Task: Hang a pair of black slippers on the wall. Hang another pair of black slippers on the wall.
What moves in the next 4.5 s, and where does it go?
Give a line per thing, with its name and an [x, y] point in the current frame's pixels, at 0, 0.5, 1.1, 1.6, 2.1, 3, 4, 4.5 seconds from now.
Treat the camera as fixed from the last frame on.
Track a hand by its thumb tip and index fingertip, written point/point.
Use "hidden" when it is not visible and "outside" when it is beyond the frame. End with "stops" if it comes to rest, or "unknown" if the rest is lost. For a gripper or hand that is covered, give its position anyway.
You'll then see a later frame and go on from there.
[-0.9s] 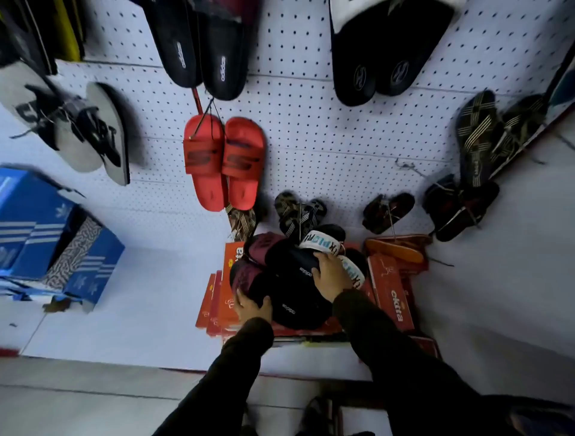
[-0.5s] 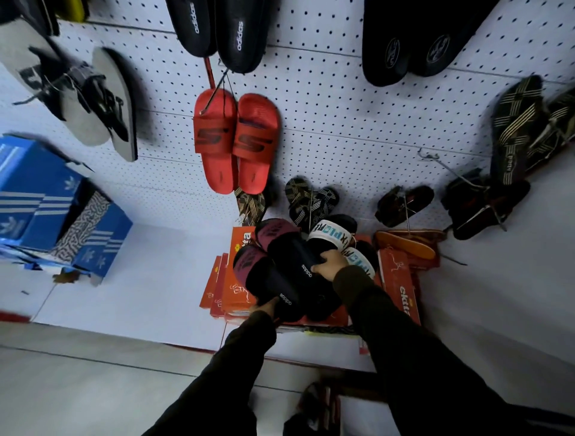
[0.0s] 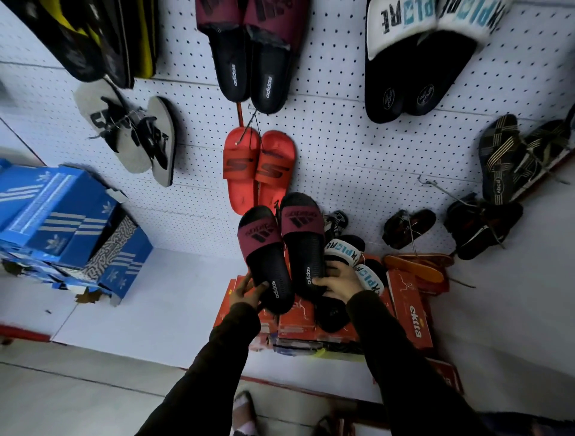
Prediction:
black Adidas slipper pair with maroon straps: [284, 251] [263, 126] outside [224, 40] [233, 37] stops
black slipper pair with white Explore straps: [349, 279] [349, 279] [349, 279] [349, 279] [349, 279] [347, 279] [400, 167] outside
left hand: [268, 285]/[256, 272] [234, 178]/[216, 157] [180, 46]/[151, 15] [199, 99]/[182, 79] [260, 189]/[251, 182] [317, 288]/[309, 282] [351, 213]/[334, 197] [400, 94]/[377, 75]
right hand: [312, 282]/[319, 266] [300, 185]/[316, 161] [271, 76]/[291, 50] [266, 116]/[282, 97] [299, 194]/[308, 182] [349, 311]/[351, 310] [421, 212]/[434, 195] [524, 84]/[543, 59]

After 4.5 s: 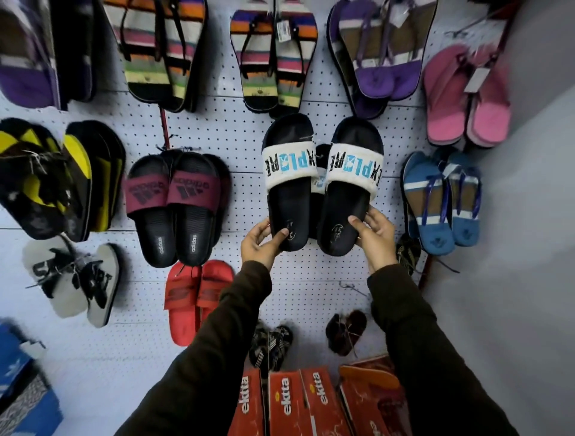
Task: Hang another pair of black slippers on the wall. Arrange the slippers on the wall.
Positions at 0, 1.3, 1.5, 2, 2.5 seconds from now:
black slipper pair with white Explore straps: [320, 183] [309, 195] stops
left hand: [285, 232]/[272, 222] [310, 207]/[301, 185] [299, 206]/[291, 185] [188, 216]/[179, 194] [170, 221]/[160, 197]
right hand: [350, 222]/[357, 208] [321, 208]/[332, 184] [321, 205]/[327, 188] [225, 209]/[227, 188] [187, 218]/[194, 191]

